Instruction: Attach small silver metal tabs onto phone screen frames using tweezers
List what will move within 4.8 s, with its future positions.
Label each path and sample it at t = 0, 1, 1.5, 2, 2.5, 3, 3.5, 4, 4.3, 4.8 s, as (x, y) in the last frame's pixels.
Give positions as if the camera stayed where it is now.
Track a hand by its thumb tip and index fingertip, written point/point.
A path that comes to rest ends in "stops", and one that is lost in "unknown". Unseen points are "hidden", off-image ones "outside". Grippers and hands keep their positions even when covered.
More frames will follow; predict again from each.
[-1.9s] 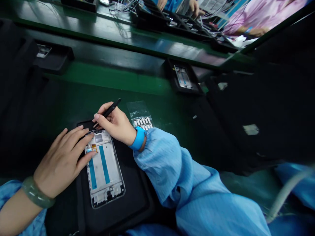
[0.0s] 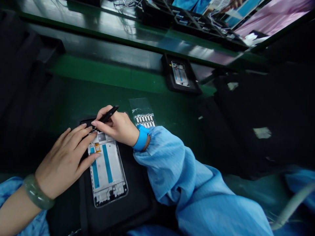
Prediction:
black tweezers: (106, 116) (105, 117) (101, 118) (117, 105) (137, 83) (132, 56) (157, 132) (149, 133) (153, 138) (166, 134)
black tray holding a phone screen frame: (115, 174) (115, 174) (115, 174) (115, 174) (114, 126) (78, 52) stops
clear sheet of silver metal tabs: (145, 121) (145, 121) (145, 121) (145, 121) (145, 121) (145, 121) (145, 121) (145, 121) (179, 193) (191, 185)
left hand: (97, 156)/(96, 134) (96, 154)/(95, 133) (95, 154)/(95, 134) (95, 153)/(96, 135) (90, 146)/(89, 122) (89, 141)/(87, 120) (131, 139)/(132, 119) (141, 145)/(141, 123) (142, 144)/(143, 130) (144, 136)/(141, 133)
right hand: (92, 124)/(97, 119) (91, 123)/(95, 119) (90, 123)/(94, 119) (103, 108)/(103, 107) (132, 85)/(133, 85) (127, 60)/(130, 62) (151, 136)/(147, 120) (146, 133)/(142, 126) (147, 141)/(142, 130) (154, 130)/(151, 134)

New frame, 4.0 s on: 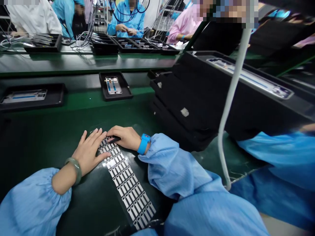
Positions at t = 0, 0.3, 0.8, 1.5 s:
black tweezers: (113, 140) (116, 143) (119, 136) (119, 136)
clear sheet of silver metal tabs: (126, 180) (125, 181) (120, 172) (118, 180)
left hand: (109, 152)/(106, 134) (108, 151)/(109, 139) (102, 144)/(104, 142) (102, 143)/(103, 143)
right hand: (111, 140)/(106, 136) (111, 147)/(106, 139) (107, 136)/(109, 140) (105, 137)/(107, 141)

